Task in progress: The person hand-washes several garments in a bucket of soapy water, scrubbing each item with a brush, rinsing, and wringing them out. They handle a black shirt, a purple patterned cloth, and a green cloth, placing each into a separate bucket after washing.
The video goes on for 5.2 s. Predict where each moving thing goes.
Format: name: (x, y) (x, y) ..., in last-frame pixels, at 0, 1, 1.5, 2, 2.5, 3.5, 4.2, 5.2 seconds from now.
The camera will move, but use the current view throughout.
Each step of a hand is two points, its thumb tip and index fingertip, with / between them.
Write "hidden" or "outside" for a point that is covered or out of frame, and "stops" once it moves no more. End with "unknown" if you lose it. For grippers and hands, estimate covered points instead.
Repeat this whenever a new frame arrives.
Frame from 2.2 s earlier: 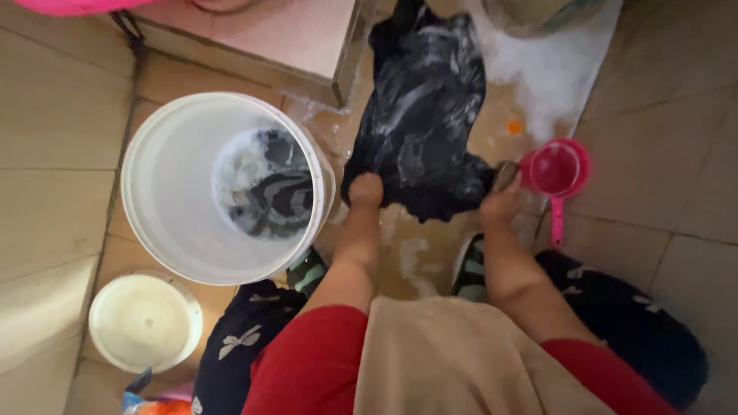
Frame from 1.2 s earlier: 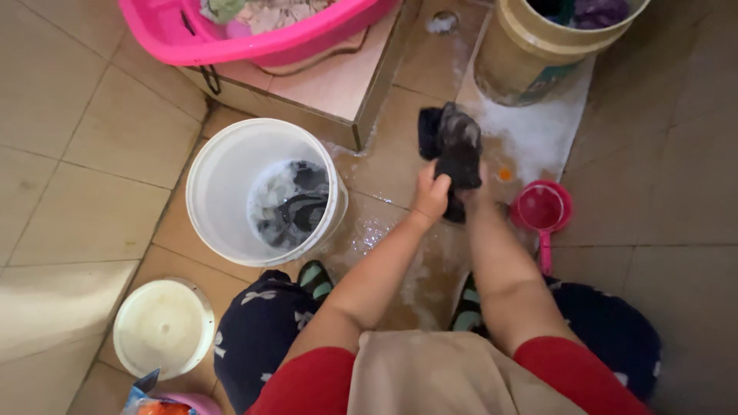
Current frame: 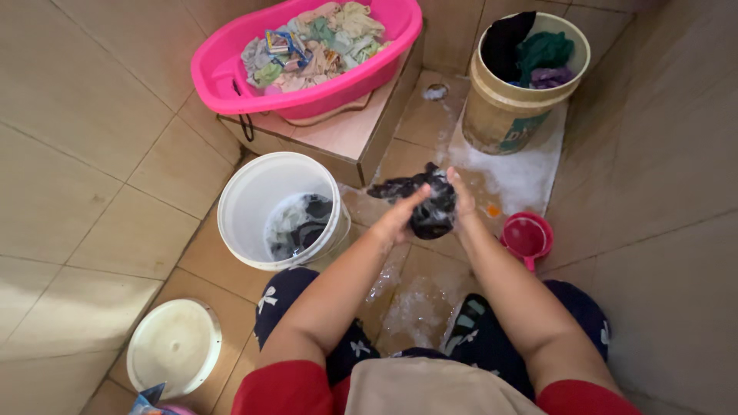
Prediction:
black shirt: (429, 204) (440, 204) (451, 213) (447, 216) (434, 221) (526, 71) stops
dark garment with gray stripes: (300, 237) (300, 237) (300, 237) (300, 237) (300, 237) (300, 237) (309, 236) (290, 203)
left hand: (426, 187)/(441, 193) (444, 217)/(444, 207) (426, 197)/(463, 207) (458, 227)/(446, 201) (449, 226)/(428, 206) (299, 208)/(292, 178) (241, 219)/(237, 199) (291, 215)/(274, 185)
right hand: (454, 169)/(438, 175) (451, 175)/(444, 165) (462, 191)/(451, 166) (431, 194)/(441, 180) (420, 196)/(432, 190) (421, 145)/(434, 113) (312, 239)/(294, 227) (297, 179)/(284, 179)

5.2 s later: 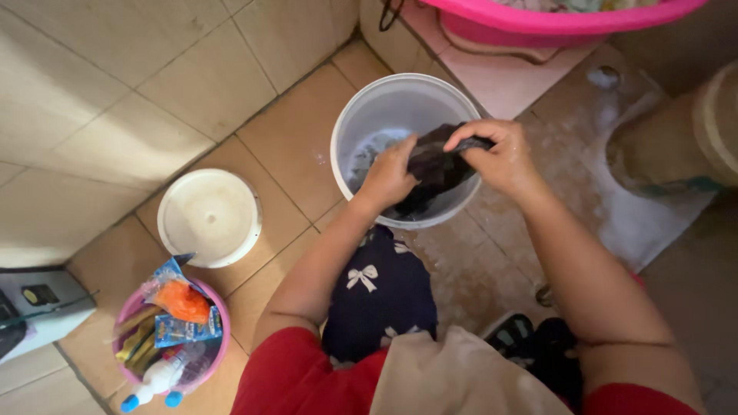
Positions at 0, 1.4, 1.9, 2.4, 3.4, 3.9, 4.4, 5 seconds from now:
dark garment with gray stripes: (436, 167) (589, 223) (610, 205) (578, 235) (641, 277) (614, 277) (626, 283) (597, 240)
left hand: (418, 174)/(418, 132) (570, 142)/(574, 140) (550, 118)/(552, 124) (631, 217)/(615, 217) (596, 226)/(619, 190) (568, 236)/(558, 215) (592, 246)/(574, 222) (653, 298)/(674, 277)
right hand: (466, 148)/(454, 141) (661, 237)/(679, 231) (696, 237)/(705, 238) (583, 233)/(603, 225) outside (714, 275)/(724, 275) outside (615, 228)/(604, 224)

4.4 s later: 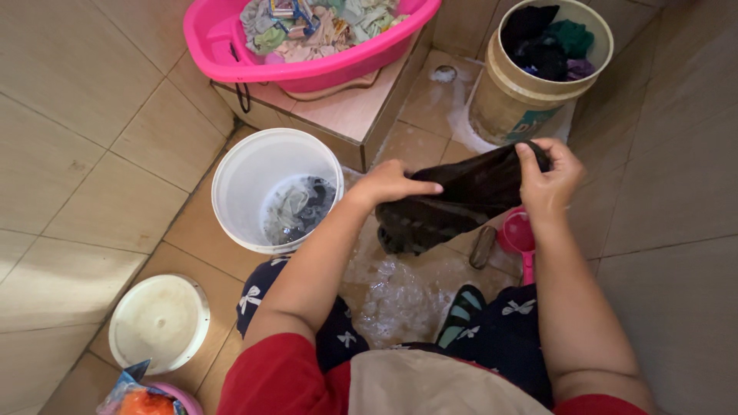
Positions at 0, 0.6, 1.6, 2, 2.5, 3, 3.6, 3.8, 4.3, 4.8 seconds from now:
dark garment with gray stripes: (455, 201) (430, 180) (464, 197) (423, 178) (465, 170) (471, 171) (453, 183) (428, 206) (418, 192) (433, 175)
left hand: (425, 185)/(414, 175) (467, 201)/(471, 179) (426, 152)/(431, 159) (349, 98)/(341, 93) (452, 191)/(427, 147) (435, 189)/(430, 177) (425, 209)/(420, 207) (429, 174)/(429, 176) (416, 148)/(421, 149) (392, 133)/(398, 150)
right hand: (523, 144)/(530, 146) (454, 167)/(445, 168) (455, 183)/(449, 169) (497, 158)/(472, 154) (494, 158)/(476, 144) (521, 143)/(498, 148) (492, 148)/(481, 161) (463, 174)/(461, 182) (434, 205)/(444, 184) (497, 138)/(496, 138)

